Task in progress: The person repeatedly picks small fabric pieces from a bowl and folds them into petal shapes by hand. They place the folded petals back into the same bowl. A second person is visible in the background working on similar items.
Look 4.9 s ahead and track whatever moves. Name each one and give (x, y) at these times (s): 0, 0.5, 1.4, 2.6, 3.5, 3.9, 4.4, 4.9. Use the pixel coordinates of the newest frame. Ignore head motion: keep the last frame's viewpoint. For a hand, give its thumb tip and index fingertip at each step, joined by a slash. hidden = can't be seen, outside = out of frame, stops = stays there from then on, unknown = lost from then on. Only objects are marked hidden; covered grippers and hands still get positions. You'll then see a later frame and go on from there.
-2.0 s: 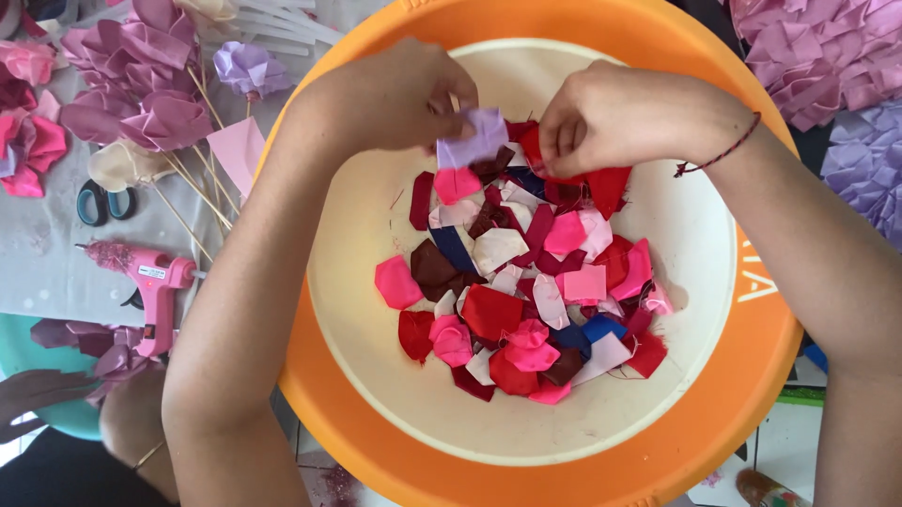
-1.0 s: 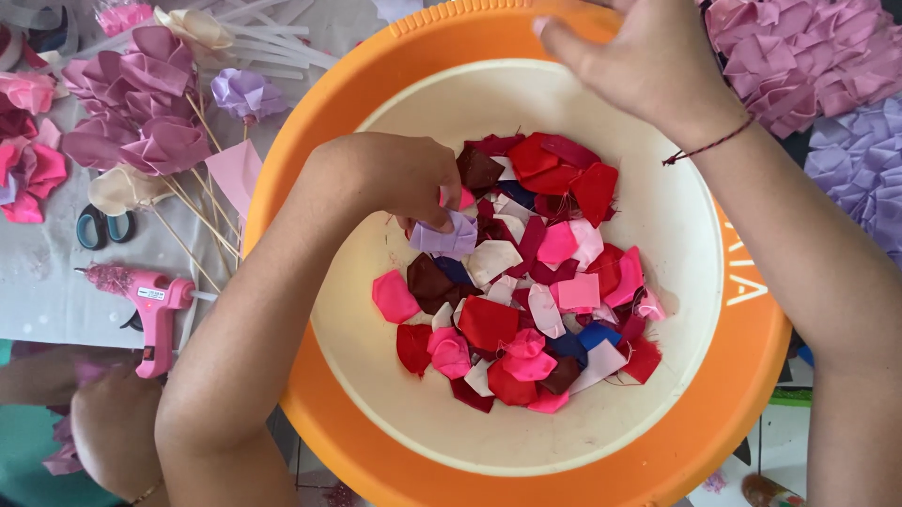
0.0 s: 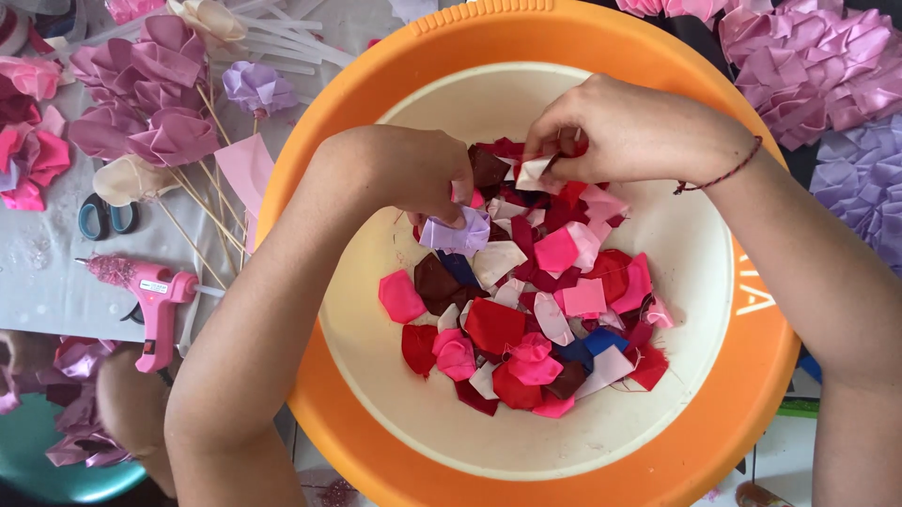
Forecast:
lavender satin petal: (455, 232) (455, 231) (454, 230) (450, 226) (442, 218) (439, 214) (437, 209) (474, 175)
cream fabric piece: (533, 173) (533, 164) (530, 188) (528, 193) (519, 184) (488, 169) stops
left hand: (454, 224)/(452, 221) (458, 224)/(449, 221) (452, 226)/(451, 219) (447, 222)/(448, 208) (434, 212)/(437, 201) (430, 209)/(434, 196) (427, 201)/(435, 195) (471, 168)/(478, 170)
right hand: (550, 177)/(537, 168) (549, 173)/(575, 156) (543, 201)/(511, 199) (602, 239)/(567, 244) (528, 207)/(524, 198) (506, 184)/(494, 164) (490, 233)/(504, 215) (506, 178)/(510, 172)

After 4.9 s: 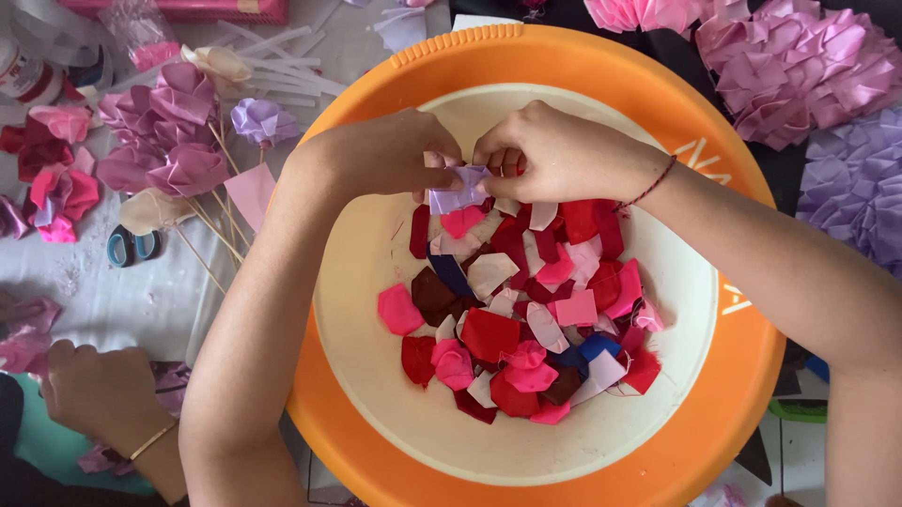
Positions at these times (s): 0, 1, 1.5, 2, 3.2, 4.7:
lavender satin petal: (458, 189) outside outside outside hidden hidden
red fabric petal: (489, 335) (489, 335) (489, 335) (489, 335) (495, 346) (455, 224)
left hand: (452, 183)/(461, 184) (440, 186)/(431, 164) (441, 181)/(434, 159) (443, 185)/(435, 160) (443, 219)/(444, 185) (428, 228)/(420, 219)
right hand: (484, 190)/(489, 184) outside outside outside (528, 373)/(486, 331) (549, 225)/(524, 197)

